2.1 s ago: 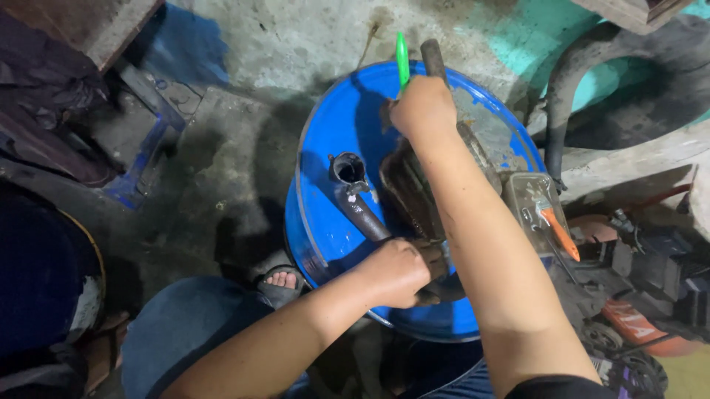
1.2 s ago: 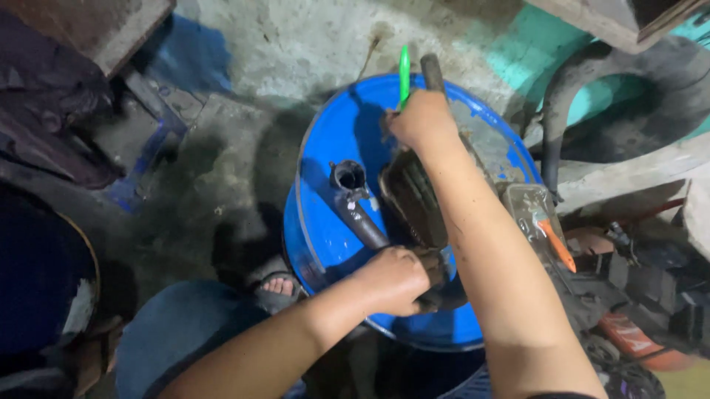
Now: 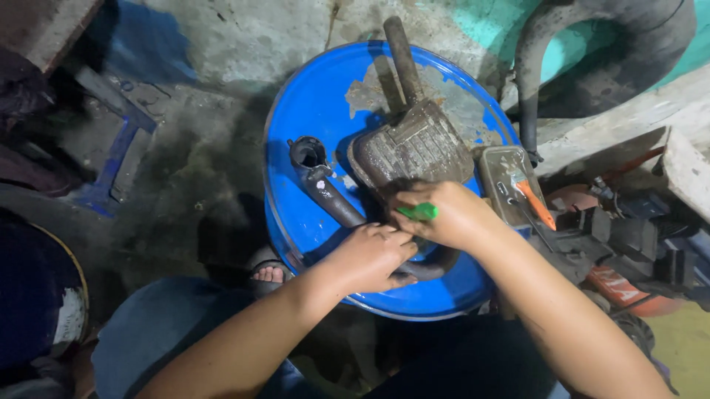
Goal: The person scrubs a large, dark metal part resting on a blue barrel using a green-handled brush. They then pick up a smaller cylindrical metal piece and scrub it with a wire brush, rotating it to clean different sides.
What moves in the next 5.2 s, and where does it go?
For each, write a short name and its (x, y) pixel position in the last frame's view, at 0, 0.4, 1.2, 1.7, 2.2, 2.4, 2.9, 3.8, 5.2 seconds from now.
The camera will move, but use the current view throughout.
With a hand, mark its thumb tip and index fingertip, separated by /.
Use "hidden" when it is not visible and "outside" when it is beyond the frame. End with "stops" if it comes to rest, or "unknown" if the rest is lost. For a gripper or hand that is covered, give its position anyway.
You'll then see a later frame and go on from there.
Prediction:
green-handled paintbrush: (408, 212) (490, 174) (476, 85) (464, 74) (486, 103) (487, 119) (513, 124) (501, 170) (486, 204)
right hand: (395, 218)/(392, 203) (467, 181)/(469, 174) (448, 89)/(445, 88) (432, 81)/(427, 82) (453, 109)/(452, 110) (461, 121)/(459, 117) (480, 122)/(480, 120) (461, 170)/(456, 168) (429, 194)/(438, 181)

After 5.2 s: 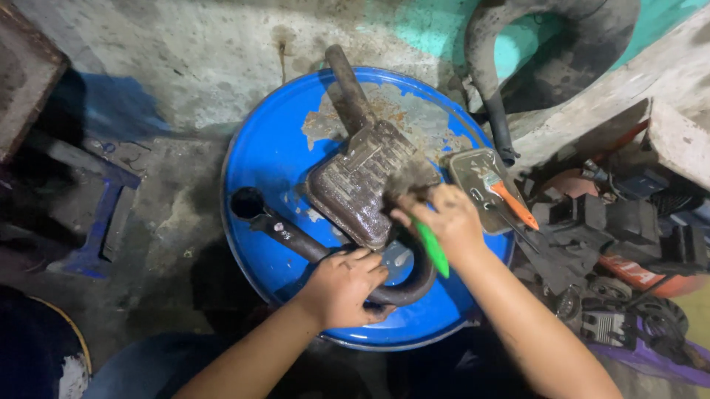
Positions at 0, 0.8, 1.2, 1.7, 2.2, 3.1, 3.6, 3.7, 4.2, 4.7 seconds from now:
green-handled paintbrush: (424, 231) (509, 172) (502, 167) (501, 167) (505, 155) (483, 165) (490, 178) stops
right hand: (393, 214)/(399, 200) (488, 165)/(501, 175) (485, 171)/(499, 165) (485, 170)/(496, 174) (505, 164)/(508, 154) (479, 185)/(470, 182) (479, 162)/(469, 171) (465, 148)/(448, 149) (373, 236)/(353, 213) (389, 226)/(375, 191)

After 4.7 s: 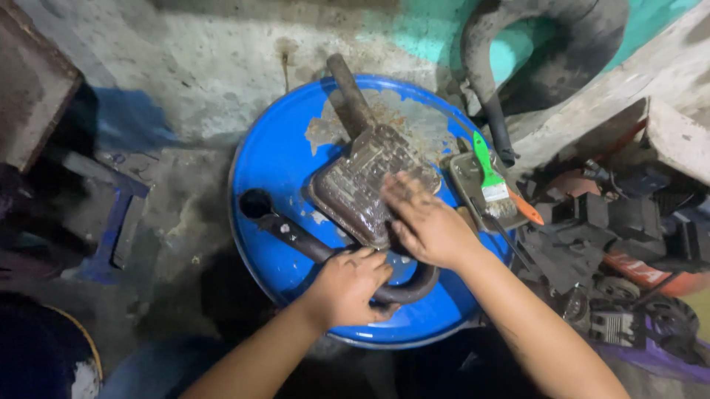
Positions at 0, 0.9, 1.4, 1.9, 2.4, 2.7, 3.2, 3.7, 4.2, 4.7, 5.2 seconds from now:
dark metal muffler with curved pipe: (372, 186) (374, 189) (381, 198) (381, 192) (379, 187) (375, 190) (375, 194) (372, 192) (375, 195) (366, 193) (364, 192)
wooden-handled wire brush: (470, 224) (471, 256) (480, 256) (476, 268) (476, 265) (433, 305) (371, 344) (384, 339) (379, 320) (382, 347) (368, 350)
left hand: (391, 313)/(385, 279) (390, 308)/(380, 282) (371, 283)/(347, 270) (303, 193)/(305, 174) (322, 220)/(313, 209) (355, 253)/(352, 242) (362, 253)/(362, 232) (367, 253)/(367, 234) (364, 253)/(368, 236) (370, 256)/(369, 239) (357, 259)/(369, 242)
right hand: (392, 225)/(378, 192) (462, 270)/(477, 234) (471, 265)/(478, 231) (470, 264)/(468, 226) (470, 260)/(471, 221) (419, 287)/(416, 251) (349, 325)/(346, 307) (364, 323)/(355, 288) (373, 328)/(366, 287) (360, 323)/(355, 285) (356, 317)/(356, 284)

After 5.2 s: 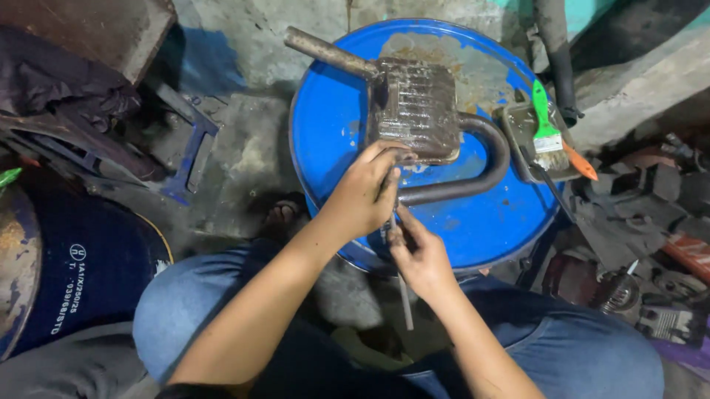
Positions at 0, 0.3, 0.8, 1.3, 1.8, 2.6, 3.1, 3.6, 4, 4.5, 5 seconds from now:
wooden-handled wire brush: (398, 260) (399, 265) (401, 253) (395, 260) (402, 252) (405, 248) (399, 259) (407, 247) (406, 254) (405, 261) (407, 252)

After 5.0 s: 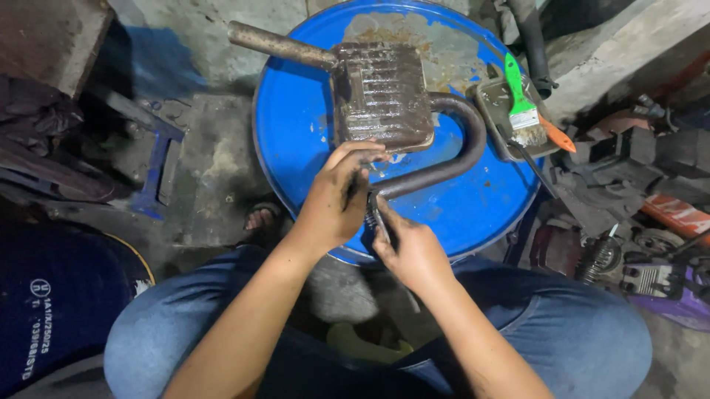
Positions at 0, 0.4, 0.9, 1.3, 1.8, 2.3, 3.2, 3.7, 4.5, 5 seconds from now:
dark metal muffler with curved pipe: (383, 99) (381, 99) (371, 99) (371, 100) (368, 100) (372, 101) (370, 103) (372, 102) (366, 106) (362, 102)
wooden-handled wire brush: (389, 248) (391, 252) (415, 230) (421, 219) (411, 239) (385, 266) (395, 258) (391, 264) (423, 220) (398, 190)
left hand: (363, 169)/(385, 160) (362, 164)/(383, 156) (355, 165)/(381, 157) (355, 166)/(381, 158) (358, 168)/(382, 160) (353, 161)/(376, 160) (367, 168)/(391, 166) (357, 162)/(387, 157) (346, 158)/(372, 151) (356, 165)/(377, 148)
right hand: (376, 232)/(374, 200) (374, 236)/(367, 203) (393, 223)/(379, 195) (393, 214)/(376, 192) (382, 224)/(380, 210) (375, 244)/(372, 216) (374, 239)/(375, 215) (378, 237)/(376, 207) (391, 198)/(367, 182) (383, 178)/(371, 172)

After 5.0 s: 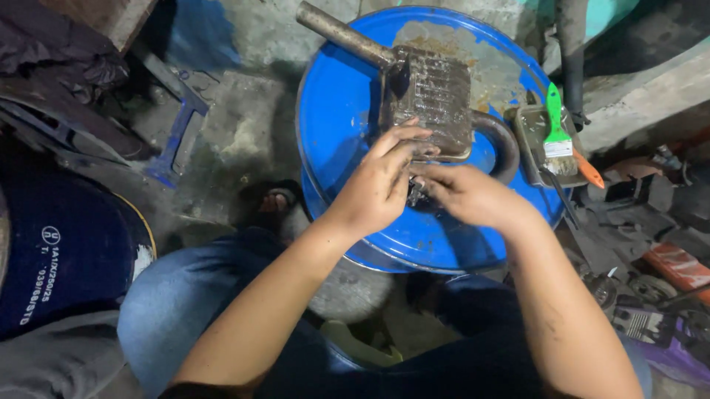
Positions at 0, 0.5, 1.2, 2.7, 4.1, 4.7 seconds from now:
dark metal muffler with curved pipe: (427, 104) (426, 103) (432, 104) (421, 101) (416, 95) (414, 101)
wooden-handled wire brush: (435, 196) (437, 196) (448, 239) (463, 251) (466, 248) (469, 217)
left hand: (407, 165)/(432, 152) (406, 169)/(440, 155) (403, 169)/(441, 160) (464, 174)/(497, 170) (431, 155)/(474, 119) (477, 206)/(493, 167)
right hand: (423, 182)/(410, 174) (425, 189)/(415, 187) (435, 230)/(421, 212) (455, 235)/(454, 217) (459, 241)/(457, 219) (465, 208)/(447, 200)

